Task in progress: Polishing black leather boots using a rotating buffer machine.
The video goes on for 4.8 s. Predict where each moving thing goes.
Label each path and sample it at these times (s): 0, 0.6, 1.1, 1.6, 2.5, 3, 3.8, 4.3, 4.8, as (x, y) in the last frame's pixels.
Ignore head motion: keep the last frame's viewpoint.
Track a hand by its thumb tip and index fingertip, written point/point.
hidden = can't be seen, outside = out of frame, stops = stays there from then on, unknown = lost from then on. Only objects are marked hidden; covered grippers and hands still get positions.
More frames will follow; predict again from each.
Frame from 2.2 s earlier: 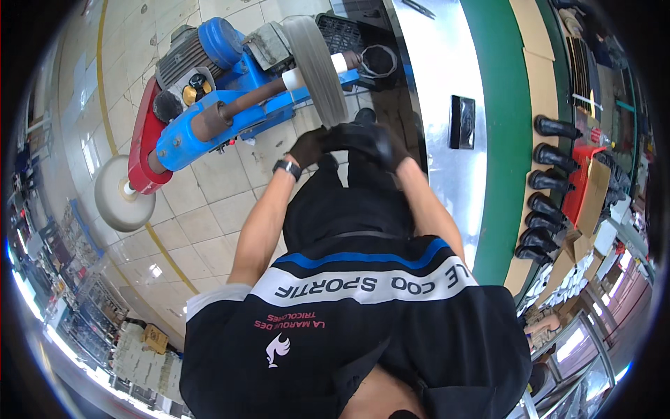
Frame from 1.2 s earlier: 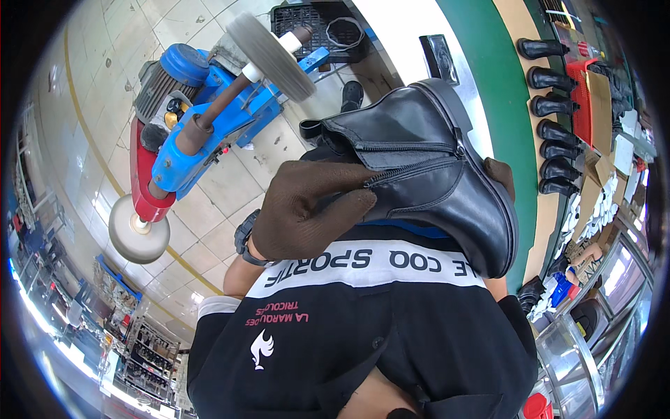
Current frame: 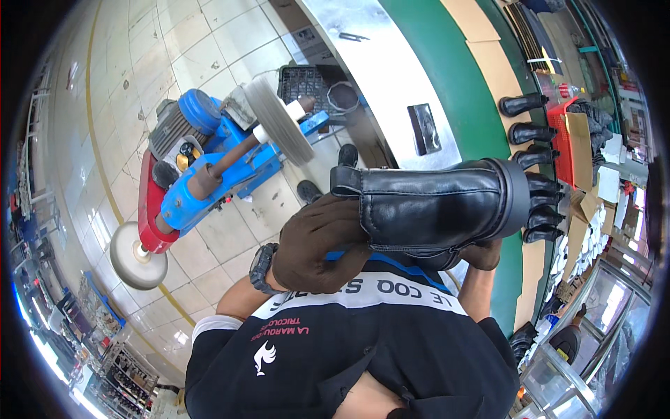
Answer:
black leather ankle boot: (440, 207) (443, 157) (482, 82) (514, 83) (517, 91) stops
black leather ankle boot: hidden hidden outside outside outside (432, 69) (355, 184) (348, 175) (322, 194)
left hand: (359, 248)/(370, 234) (428, 120)/(423, 116) (395, 147)/(398, 126) (318, 186)/(313, 171) (278, 250)/(274, 251) (424, 105)/(371, 38) (283, 158)/(318, 149) (283, 146)/(311, 138) (298, 157)/(327, 151)
right hand: (440, 258)/(466, 203) (399, 182)/(418, 146) (456, 82)/(459, 88) (487, 93)/(504, 91) outside (485, 57)/(486, 53) (370, 220)/(358, 204) (349, 196)/(343, 189) (331, 212)/(317, 175)

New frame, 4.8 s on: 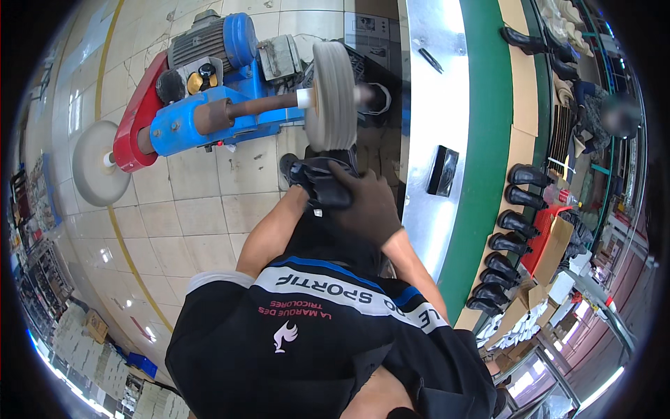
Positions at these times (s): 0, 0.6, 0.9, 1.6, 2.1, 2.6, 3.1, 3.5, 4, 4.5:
black leather ankle boot: (327, 182) (367, 178) (332, 171) (343, 174) (347, 197) (327, 177) (330, 183) (336, 195) (353, 190) (362, 186)
left hand: (317, 134)/(347, 142) (312, 134)/(339, 138) (285, 134)/(285, 131) (397, 135)/(388, 119) (315, 157)/(311, 141) (298, 133)/(310, 139) (302, 147)/(303, 152) (323, 162)/(335, 153) (322, 160)/(338, 155) (341, 164)/(348, 155)
right hand: (335, 207)/(338, 165) (369, 203)/(368, 186) (367, 168)/(342, 168) (302, 194)/(310, 172) (353, 195)/(333, 190) (334, 157)/(316, 155) (320, 222)/(351, 172) (345, 225)/(357, 179) (374, 214)/(352, 200) (384, 196)/(384, 172)

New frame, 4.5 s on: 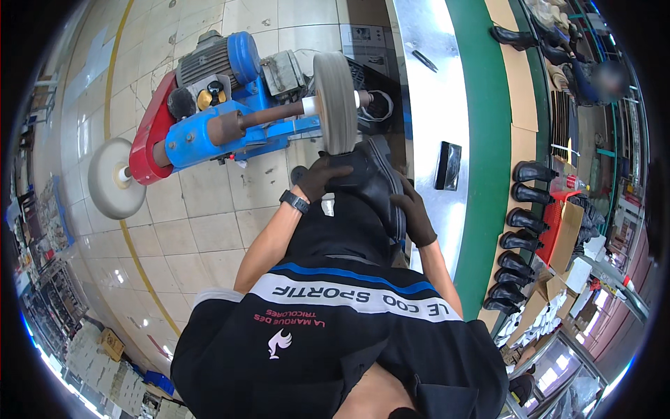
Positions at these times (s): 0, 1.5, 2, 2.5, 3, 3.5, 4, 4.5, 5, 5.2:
black leather ankle boot: (372, 186) (337, 177) (529, 151) (532, 156) stops
black leather ankle boot: (514, 38) (514, 38) (514, 38) (514, 38) (509, 45) (556, 112) (467, 208) (388, 214) (368, 179) (356, 169)
left hand: (349, 169)/(356, 160) (304, 190)/(311, 178) (362, 78)/(379, 77) (340, 118)/(338, 117) (337, 128)/(336, 124) (418, 112)/(405, 81) (420, 166)/(425, 154) (343, 146)/(365, 154) (314, 132)/(345, 132) (313, 126)/(335, 125)
right hand: (393, 194)/(391, 172) (347, 164)/(344, 161) (511, 162)/(506, 156) (479, 106)/(473, 103) (505, 42)/(511, 43) (530, 115)/(531, 115) (461, 247)/(485, 233) (385, 251)/(385, 231) (358, 195)/(357, 183) (357, 168)/(344, 169)

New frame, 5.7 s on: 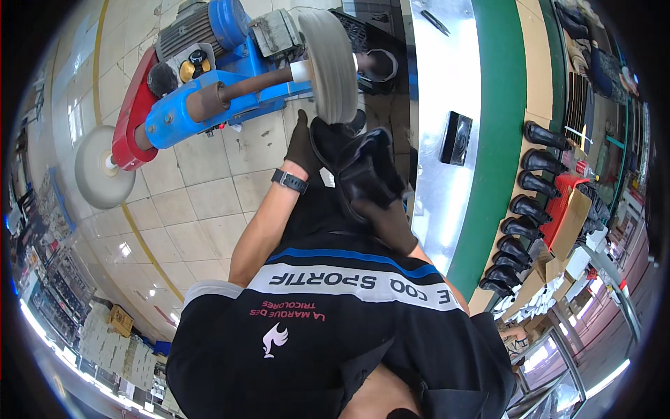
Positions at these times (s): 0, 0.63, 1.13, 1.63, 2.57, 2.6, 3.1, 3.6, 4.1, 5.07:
black leather ankle boot: (361, 168) (320, 151) (324, 151) (377, 159) (346, 152) (348, 153) (410, 169) (347, 155) (346, 157) (342, 158)
left hand: (301, 108)/(339, 112) (319, 124)/(345, 110) (335, 130)/(362, 129) (350, 141)/(348, 131) (333, 97)/(311, 89) (339, 97)/(319, 87) (417, 160)/(421, 139) (317, 105)/(327, 105) (319, 108)/(334, 108) (296, 112)/(313, 113)
right hand: (355, 205)/(366, 170) (341, 162)/(334, 132) (332, 171)/(334, 136) (379, 199)/(389, 160) (358, 155)/(341, 147) (352, 159)/(341, 149) (363, 144)/(346, 134) (352, 135)/(330, 143) (355, 130)/(333, 138) (330, 190)/(349, 136)

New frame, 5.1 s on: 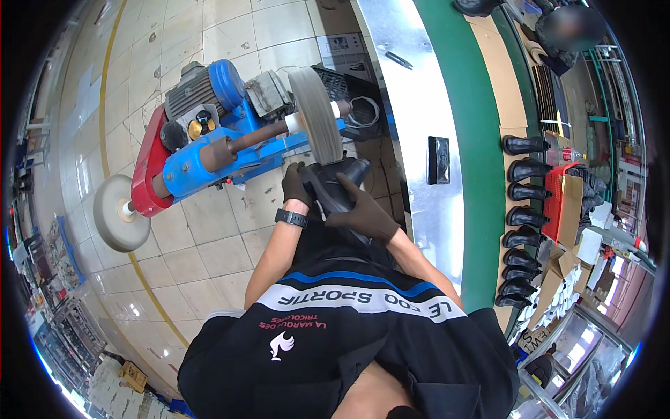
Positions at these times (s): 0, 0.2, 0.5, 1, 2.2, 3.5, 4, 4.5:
black leather ankle boot: (335, 189) (350, 198) (349, 201) (354, 203) (363, 189) (332, 168) (336, 191) (483, 132)
left hand: (293, 163)/(308, 162) (333, 182)/(333, 170) (333, 181)/(338, 168) (328, 181)/(331, 165) (334, 172)/(344, 163) (301, 161)/(306, 156) (308, 200)/(314, 191) (394, 120)/(397, 115)
right hand: (331, 225)/(341, 177) (354, 231)/(360, 182) (371, 223)/(365, 184) (388, 220)/(365, 199) (369, 190)/(378, 158) (337, 153)/(326, 158) (343, 187)/(338, 173) (501, 162)/(493, 158)

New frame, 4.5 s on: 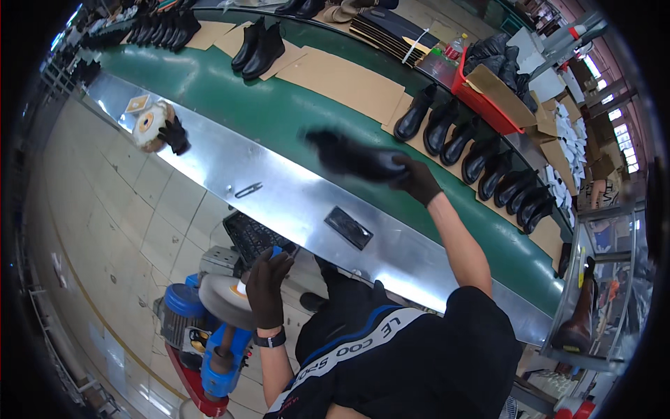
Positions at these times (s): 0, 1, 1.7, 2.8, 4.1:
black leather ankle boot: (356, 158) (394, 109) stops
black polishing wax block: (349, 227) (335, 233) (287, 325) (280, 331) (352, 241)
left hand: (273, 269)/(275, 254) (316, 280)/(318, 275) (301, 322)/(296, 310) (289, 310)/(282, 297) (288, 356)/(285, 349)
right hand: (395, 159)/(388, 162) (348, 253)/(353, 234) (305, 330)/(298, 295) (290, 332)/(290, 297) (354, 253)/(359, 234)

